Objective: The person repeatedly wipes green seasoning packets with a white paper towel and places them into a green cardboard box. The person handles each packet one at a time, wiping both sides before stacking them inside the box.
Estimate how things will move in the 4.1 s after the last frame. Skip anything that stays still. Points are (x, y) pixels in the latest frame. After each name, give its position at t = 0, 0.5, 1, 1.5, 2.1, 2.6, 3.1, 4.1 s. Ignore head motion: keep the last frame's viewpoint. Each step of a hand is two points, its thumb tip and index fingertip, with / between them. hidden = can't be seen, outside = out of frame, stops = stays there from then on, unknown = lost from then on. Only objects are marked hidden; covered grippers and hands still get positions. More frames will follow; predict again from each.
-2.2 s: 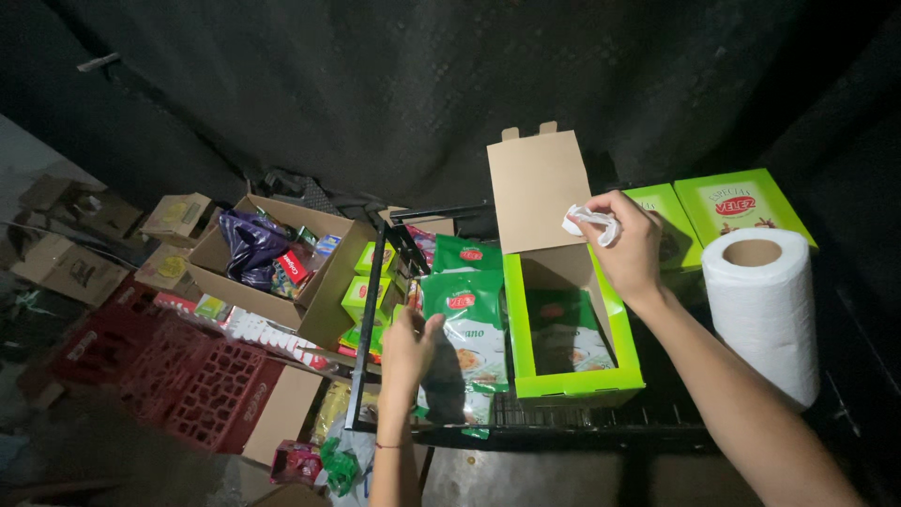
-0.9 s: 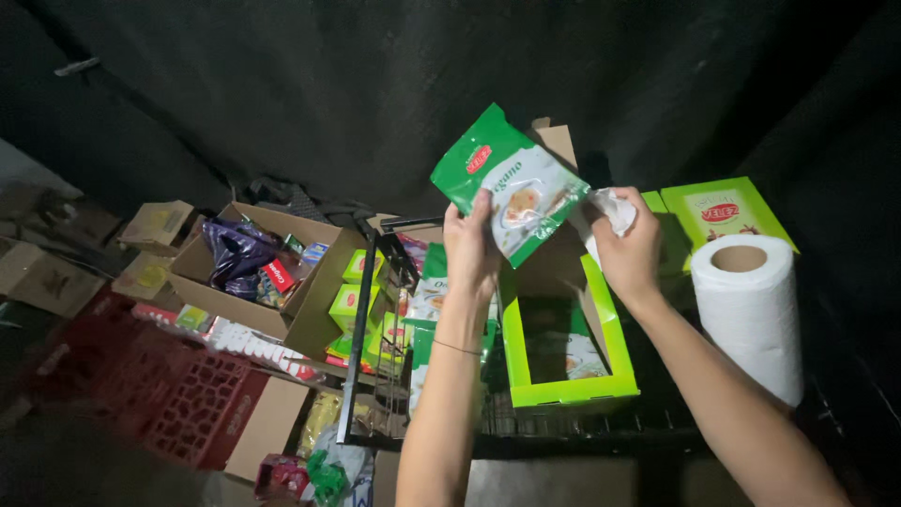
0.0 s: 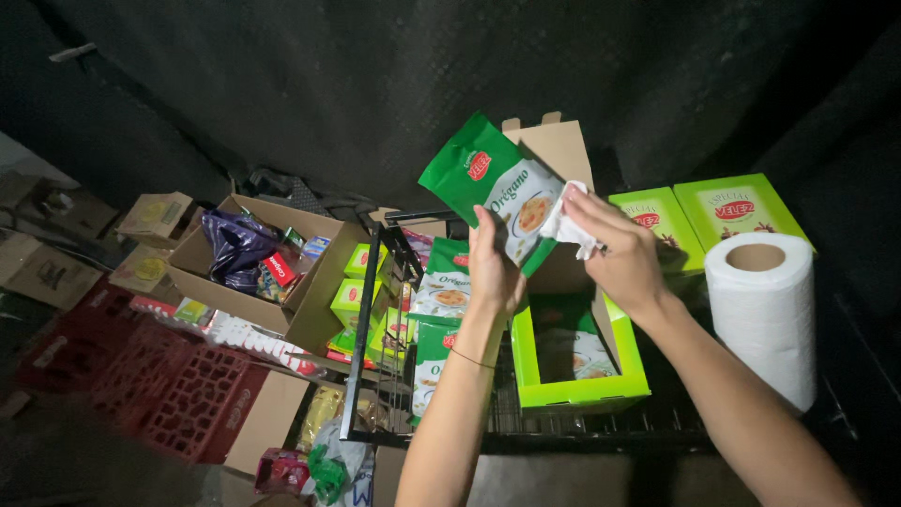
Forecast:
crumpled white paper towel: (569, 220) (539, 286) (564, 208) (520, 249) (566, 205) (555, 222) (582, 223) (650, 197)
green oregano packet: (500, 192) (494, 192) (514, 191) (538, 196) (578, 215) (540, 198) (548, 183) (521, 204)
left hand: (483, 219)/(489, 202) (476, 222)/(492, 208) (496, 223)/(524, 211) (478, 235)/(551, 214) (553, 230)/(560, 222) (533, 221)/(562, 188) (502, 235)/(511, 172) (504, 215)/(518, 203)
right hand: (589, 240)/(563, 216) (554, 288)/(513, 286) (567, 244)/(563, 198) (517, 326)/(502, 257) (540, 306)/(559, 201) (527, 327)/(550, 202) (572, 250)/(575, 228) (650, 200)/(647, 180)

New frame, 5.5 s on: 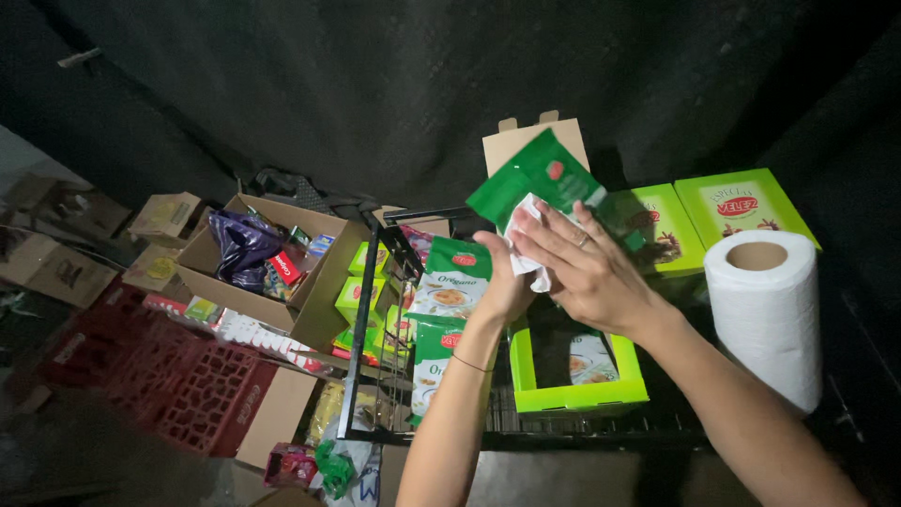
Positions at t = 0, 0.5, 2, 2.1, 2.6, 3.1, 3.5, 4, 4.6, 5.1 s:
crumpled white paper towel: (528, 242) (569, 202) (528, 220) (535, 214) (644, 202) (649, 187) (663, 190) (636, 201) (622, 209) (608, 217)
green oregano packet: (549, 201) (557, 214) (509, 200) (514, 201) (563, 175) (553, 171) (531, 162) (528, 262) (573, 307) (582, 322)
left hand: (472, 235)/(562, 211) (545, 235)/(554, 233) (458, 217)/(537, 212) (461, 225)/(533, 205) (515, 228)/(522, 191) (530, 227)/(513, 192) (516, 222)/(491, 188) (512, 305)/(504, 244) (568, 366)/(562, 297) (563, 381)/(573, 348)
right hand: (540, 278)/(512, 245) (564, 251)/(558, 200) (520, 284)/(523, 218) (511, 313)/(531, 218) (590, 234)/(611, 212) (592, 220)/(629, 184) (628, 184)/(652, 195) (628, 192)/(637, 202) (608, 207)/(619, 214) (594, 216)/(605, 225)

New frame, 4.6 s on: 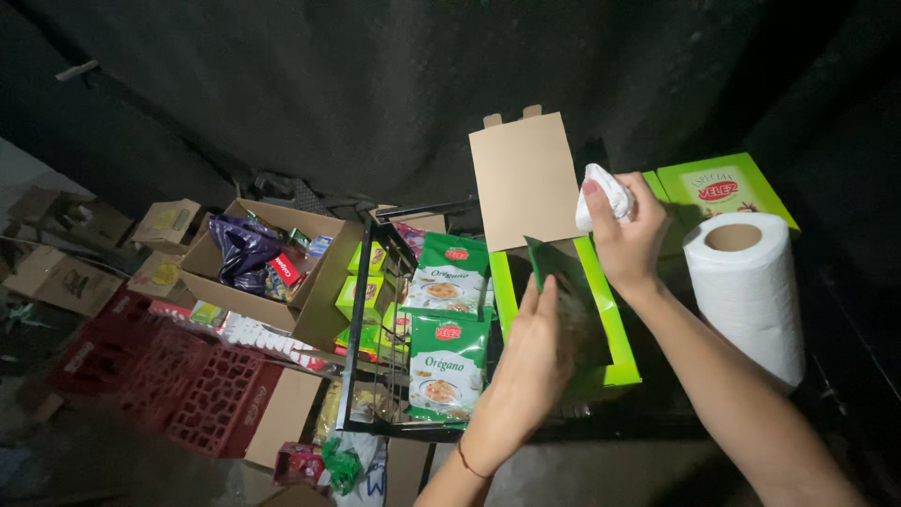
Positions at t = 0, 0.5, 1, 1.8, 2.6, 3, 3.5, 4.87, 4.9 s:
crumpled white paper towel: (602, 196) (589, 203) (582, 207) (569, 217) (566, 217) (564, 217) (567, 213) (521, 245) (521, 242)
green oregano packet: (559, 293) (570, 308) (564, 319) (562, 331) stops
green oregano packet: (446, 365) (446, 365) (446, 365) (446, 365) (459, 372) (453, 379) (412, 248) (469, 173) (470, 172)
left hand: (556, 351)/(548, 283) (553, 366)/(563, 334) (560, 349)/(557, 339) (569, 327)/(571, 324) (438, 385)/(417, 360) (441, 401)/(422, 400) (410, 300)/(393, 273) (473, 198)/(485, 188) (474, 199)/(486, 189)
right hand: (589, 194)/(600, 201) (575, 204)/(587, 212) (565, 204)/(578, 212) (552, 217)/(565, 224) (547, 228)/(562, 224) (547, 227)/(563, 223) (549, 223)/(565, 227) (536, 259)/(511, 252) (536, 257)/(512, 251)

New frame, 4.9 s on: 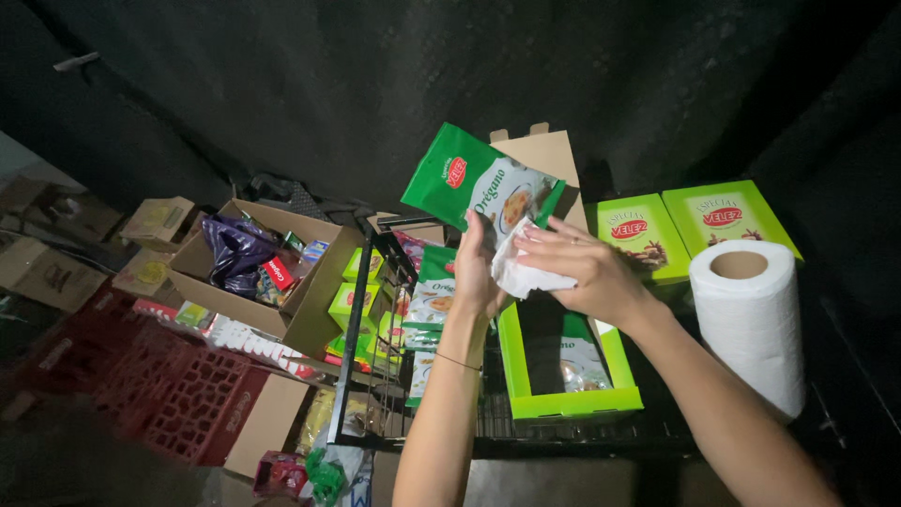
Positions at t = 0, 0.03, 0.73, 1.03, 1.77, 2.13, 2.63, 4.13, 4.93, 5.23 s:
crumpled white paper towel: (525, 263) (526, 261) (535, 238) (525, 273) (517, 236) (534, 208) (538, 202) (647, 198) (610, 205) (629, 197)
green oregano packet: (483, 192) (483, 190) (492, 191) (486, 188) (529, 204) (558, 218) (550, 231) (559, 162) (507, 197) (501, 196)
left hand: (479, 214)/(490, 203) (479, 215)/(491, 205) (480, 217)/(495, 200) (479, 216)/(490, 200) (469, 231)/(549, 225) (540, 252)/(558, 276) (548, 245)/(562, 238) (482, 240)/(452, 182) (497, 235)/(504, 220) (488, 222)/(497, 205)
right hand: (540, 278)/(515, 271) (540, 276)/(516, 269) (557, 255)/(531, 238) (541, 283)/(515, 275) (506, 337)/(494, 261) (520, 311)/(521, 219) (526, 307)/(530, 214) (605, 213)/(623, 226) (571, 224)/(598, 211) (616, 203)/(637, 205)

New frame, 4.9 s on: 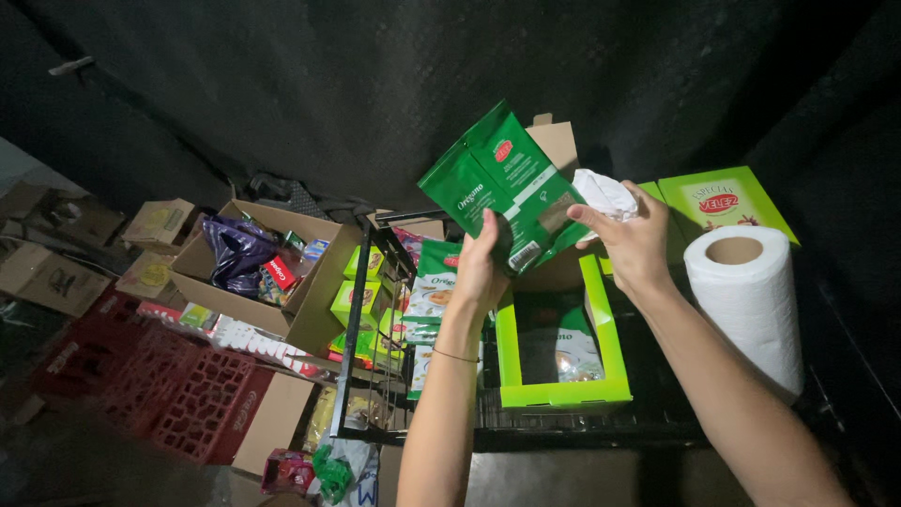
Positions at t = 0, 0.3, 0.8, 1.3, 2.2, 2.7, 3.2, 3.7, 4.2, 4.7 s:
crumpled white paper towel: (605, 194) (625, 186) (522, 240) (523, 218) (526, 224) (547, 196) (536, 208) (519, 221) (537, 229) (596, 235)
green oregano packet: (503, 189) (497, 188) (478, 189) (486, 186) (534, 200) (547, 217) (500, 204) (479, 204) (481, 208) (558, 182)
left hand: (494, 227)/(501, 212) (484, 214)/(494, 197) (469, 219)/(511, 205) (461, 212)/(521, 197) (519, 227)/(551, 202) (529, 232)/(554, 221) (450, 218)/(508, 196) (436, 229)/(476, 219) (416, 229)/(471, 215) (515, 232)/(510, 186)
right hand: (567, 214)/(594, 201) (612, 193)/(633, 193) (541, 265)/(510, 253) (555, 246)/(515, 225) (559, 255)/(529, 254) (533, 251)/(542, 201) (542, 244)/(531, 207) (516, 307)/(511, 221) (559, 237)/(542, 239) (559, 249)/(576, 223)

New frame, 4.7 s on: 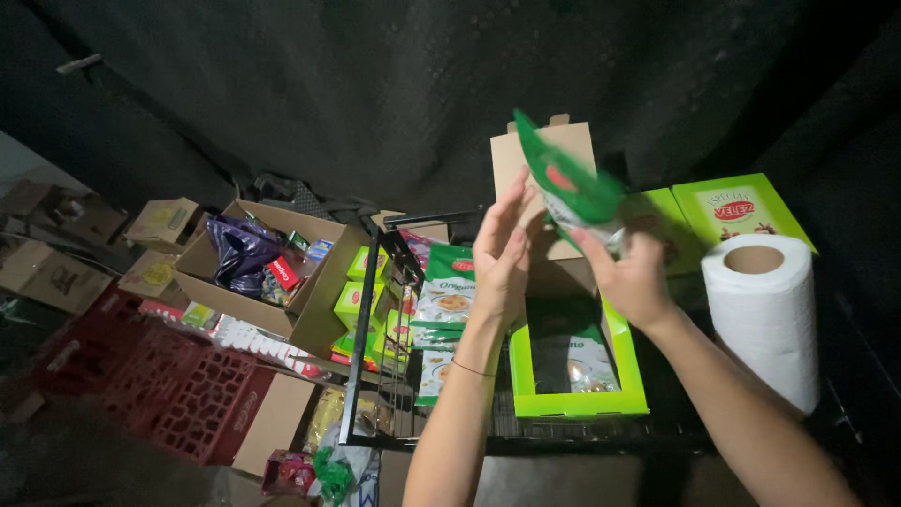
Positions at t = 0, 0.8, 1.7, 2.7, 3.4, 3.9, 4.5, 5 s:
crumpled white paper towel: (608, 239) (625, 199) (583, 211) (570, 219) (568, 224) (566, 223) (571, 218) (587, 199)
green oregano packet: (570, 186) (527, 203) (554, 333) (573, 338) (574, 355) stops
green oregano packet: (448, 286) (448, 286) (448, 286) (448, 286) (448, 286) (465, 292) (466, 198) (501, 196)
left hand: (531, 237)/(525, 190) (511, 224)/(480, 191) (522, 367)/(525, 288) (561, 376)/(577, 348) (498, 293)/(505, 281) (455, 299)/(421, 285) (464, 226)/(440, 196) (484, 214)/(486, 202)
right hand: (570, 254)/(588, 227) (606, 200)/(610, 209) (596, 223)/(591, 211) (589, 230)/(573, 213) (592, 232)/(572, 214) (590, 233)/(571, 215) (593, 231)/(577, 213) (602, 223)/(588, 196)

